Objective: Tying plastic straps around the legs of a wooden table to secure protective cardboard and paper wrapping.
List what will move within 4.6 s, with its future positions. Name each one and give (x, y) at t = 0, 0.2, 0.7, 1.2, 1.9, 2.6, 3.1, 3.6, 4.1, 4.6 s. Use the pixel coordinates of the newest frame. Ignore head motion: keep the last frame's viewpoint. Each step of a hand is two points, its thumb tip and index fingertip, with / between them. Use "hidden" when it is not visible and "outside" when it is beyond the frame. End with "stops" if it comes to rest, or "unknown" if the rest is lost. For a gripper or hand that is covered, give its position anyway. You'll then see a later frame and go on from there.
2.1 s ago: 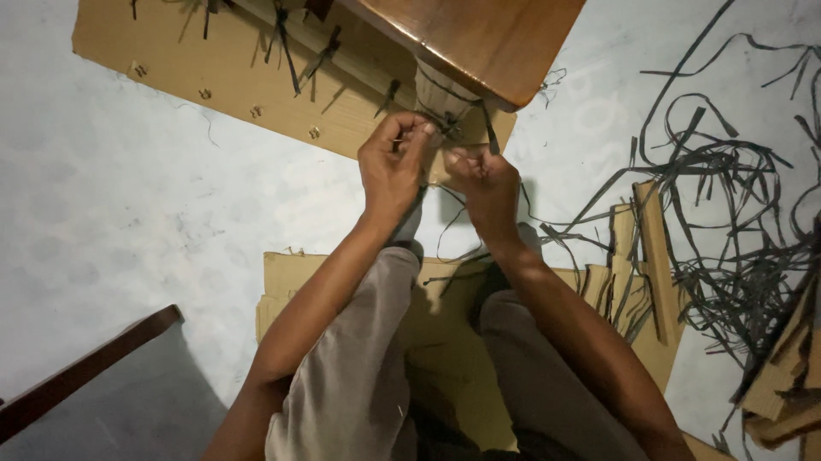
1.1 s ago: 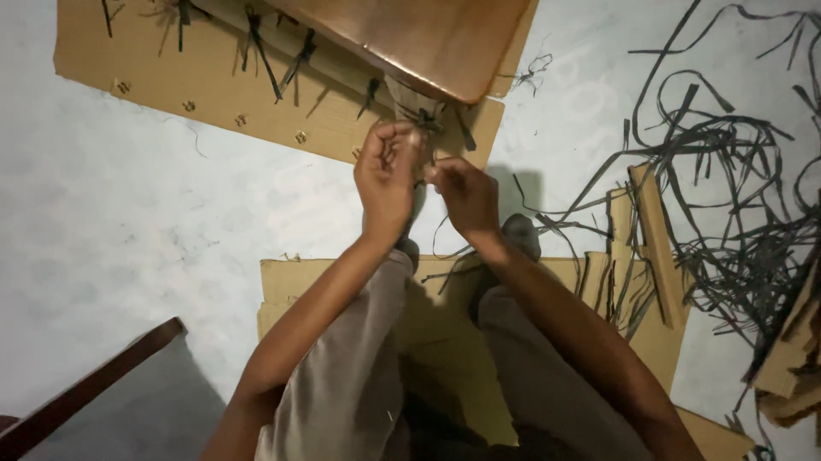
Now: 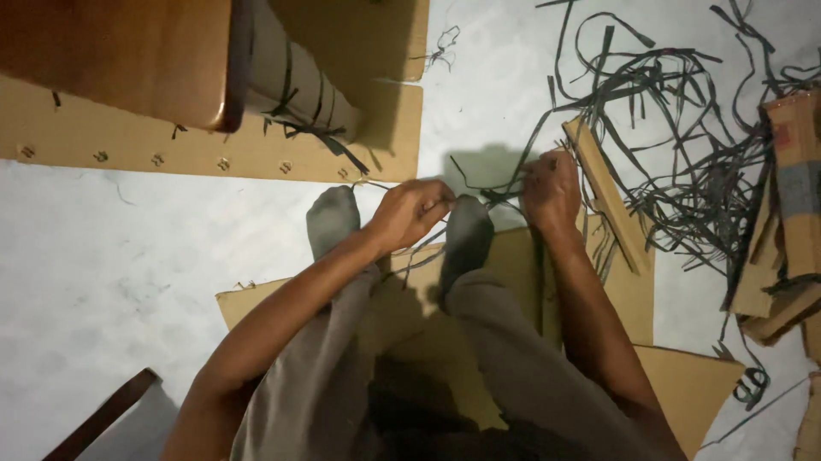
black plastic strap: (467, 181) (488, 157) (461, 152) (439, 86) (409, 115) (381, 142) stops
left hand: (449, 206)/(449, 202) (447, 205)/(448, 201) (421, 193)/(426, 189) (327, 159)/(329, 149) (339, 126)/(347, 126) (359, 151)/(360, 143) (371, 145)/(374, 146) (375, 146)/(378, 142) (376, 146)/(379, 141) (372, 154)/(372, 144)
right hand: (533, 176)/(526, 168) (516, 176)/(517, 169) (471, 174)/(471, 179) (450, 86)/(441, 73) (418, 87)/(418, 60) (396, 139)/(398, 143) (390, 146)/(389, 156) (399, 150)/(398, 154) (385, 156)/(386, 149) (389, 144)/(382, 138)

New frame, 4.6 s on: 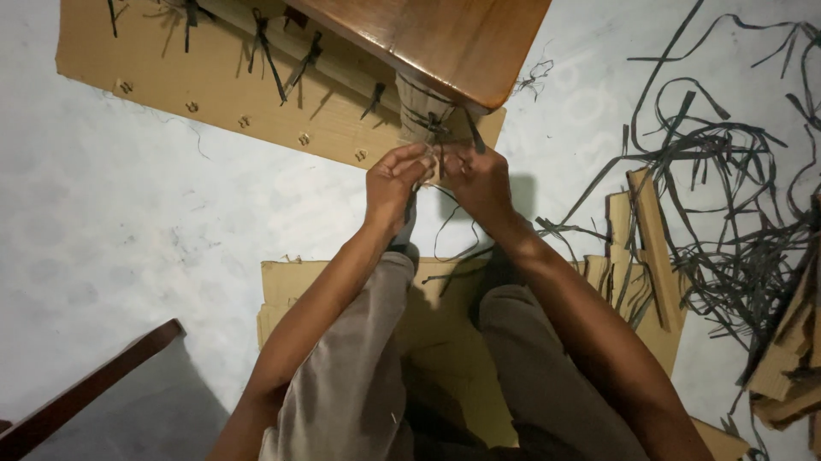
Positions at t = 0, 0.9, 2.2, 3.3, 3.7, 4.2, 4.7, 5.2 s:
left hand: (425, 161)/(427, 150) (417, 147)/(425, 147) (418, 159)/(417, 153) (409, 153)/(417, 142) (421, 161)/(426, 151) (414, 146)/(422, 145) (421, 143)/(425, 140) (424, 141)/(430, 141)
right hand: (448, 155)/(441, 147) (441, 161)/(436, 148) (450, 161)/(447, 147) (457, 139)/(461, 142) (441, 155)/(437, 151) (440, 151)/(437, 143) stops

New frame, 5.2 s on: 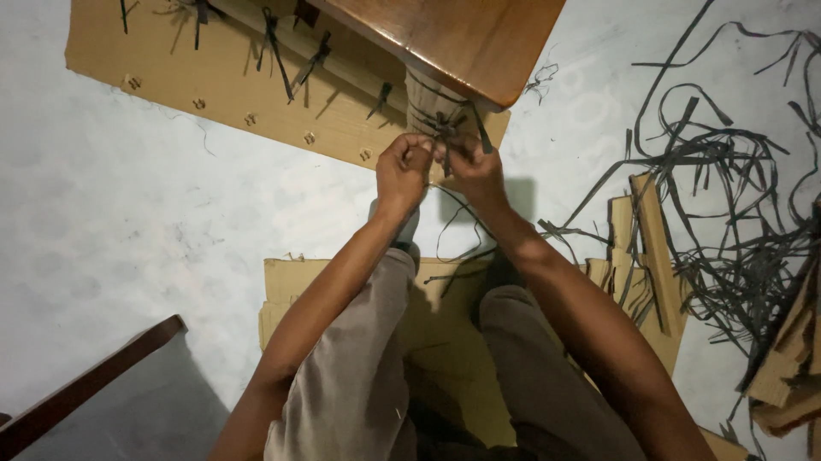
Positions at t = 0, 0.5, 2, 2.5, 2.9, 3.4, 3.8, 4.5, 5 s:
left hand: (427, 145)/(433, 145) (427, 147)/(431, 146) (425, 145)/(427, 145) (422, 137)/(426, 141) (415, 131)/(420, 134) (409, 131)/(416, 132) (429, 149)/(429, 144) stops

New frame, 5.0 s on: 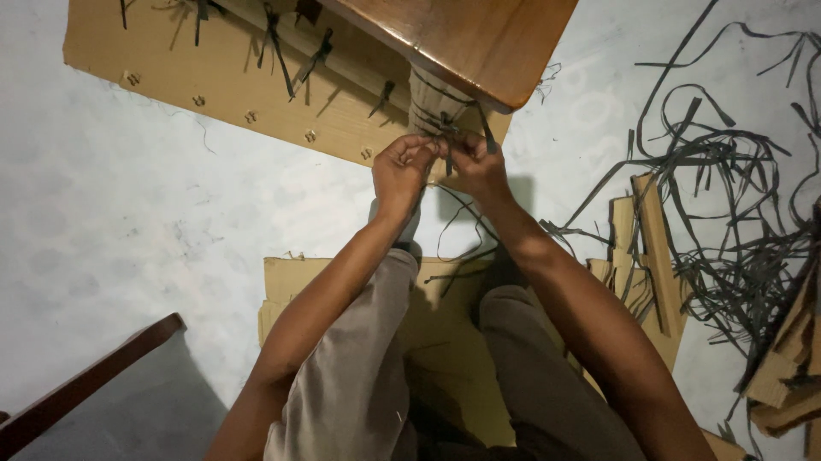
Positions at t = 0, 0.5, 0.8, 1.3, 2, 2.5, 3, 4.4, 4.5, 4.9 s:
long black plastic strap: hidden hidden hidden hidden hidden hidden hidden (538, 173) (515, 167) (515, 167)
left hand: (433, 147)/(433, 141) (430, 149)/(431, 142) (432, 149)/(432, 144) (431, 148)/(427, 141) (432, 150)/(425, 140) (429, 145)/(420, 139) (442, 177)/(444, 182) (492, 209)/(494, 204) (488, 214)/(490, 209) (475, 221)/(478, 213)
right hand: (449, 145)/(441, 142) (455, 151)/(454, 153) (454, 151)/(452, 147) (449, 147)/(446, 146) (434, 169)/(435, 179) (428, 175)/(437, 189) (448, 194)/(449, 198) (542, 198)/(536, 200) (543, 193)/(539, 198) (611, 169)/(622, 159)

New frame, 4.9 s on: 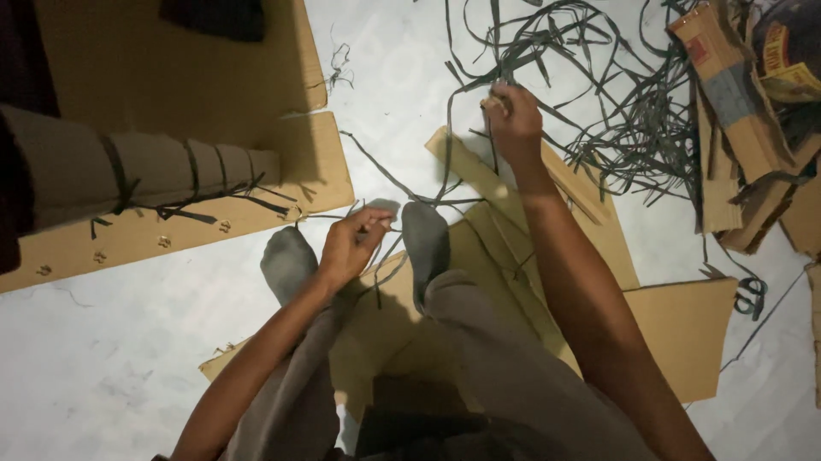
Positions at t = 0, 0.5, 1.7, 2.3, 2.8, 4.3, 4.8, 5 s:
black plastic strap: (496, 70) (498, 55) (383, 101) (330, 107) (326, 152) (315, 155) (307, 157) (301, 149)
left hand: (386, 226)/(389, 216) (382, 221)/(386, 214) (356, 208)/(358, 197) (282, 184)/(270, 172) (255, 170)/(257, 162) (275, 184)/(281, 174) (282, 186)/(285, 184) (285, 183)/(289, 185)
right hand: (494, 103)/(497, 88) (505, 87)/(495, 74) (375, 145)/(372, 124) (343, 115)/(338, 109) (305, 153)/(301, 132) (342, 139)/(342, 139) (333, 148)/(334, 150) (336, 146)/(340, 146)

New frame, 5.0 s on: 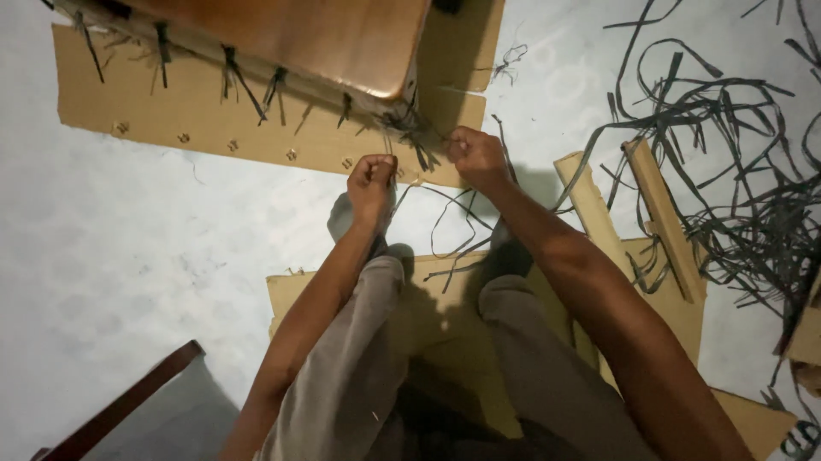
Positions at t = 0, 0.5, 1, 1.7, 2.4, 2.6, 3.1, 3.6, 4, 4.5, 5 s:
black plastic strap: (417, 133) (412, 147) (413, 148) (409, 147) (413, 156) (414, 159) (418, 169) (415, 162) (408, 163) (412, 159) (413, 152)
left hand: (388, 158)/(391, 161) (403, 168)/(404, 163) (417, 172)/(416, 171) (411, 172)/(413, 170) (410, 165)/(412, 163) (410, 163)/(412, 162) (415, 169)/(416, 165) (418, 172)/(420, 170) (412, 166)/(412, 164) (410, 163)/(411, 163) (394, 148)/(405, 147)
right hand: (451, 144)/(453, 144) (454, 140)/(453, 130) (447, 149)/(445, 132) (454, 144)/(457, 143) (431, 160)/(432, 161) (435, 165)/(441, 170) (422, 179)/(426, 182) (420, 163)/(411, 159) (403, 161)/(400, 154) (418, 157)/(418, 152) (418, 155)/(421, 148)

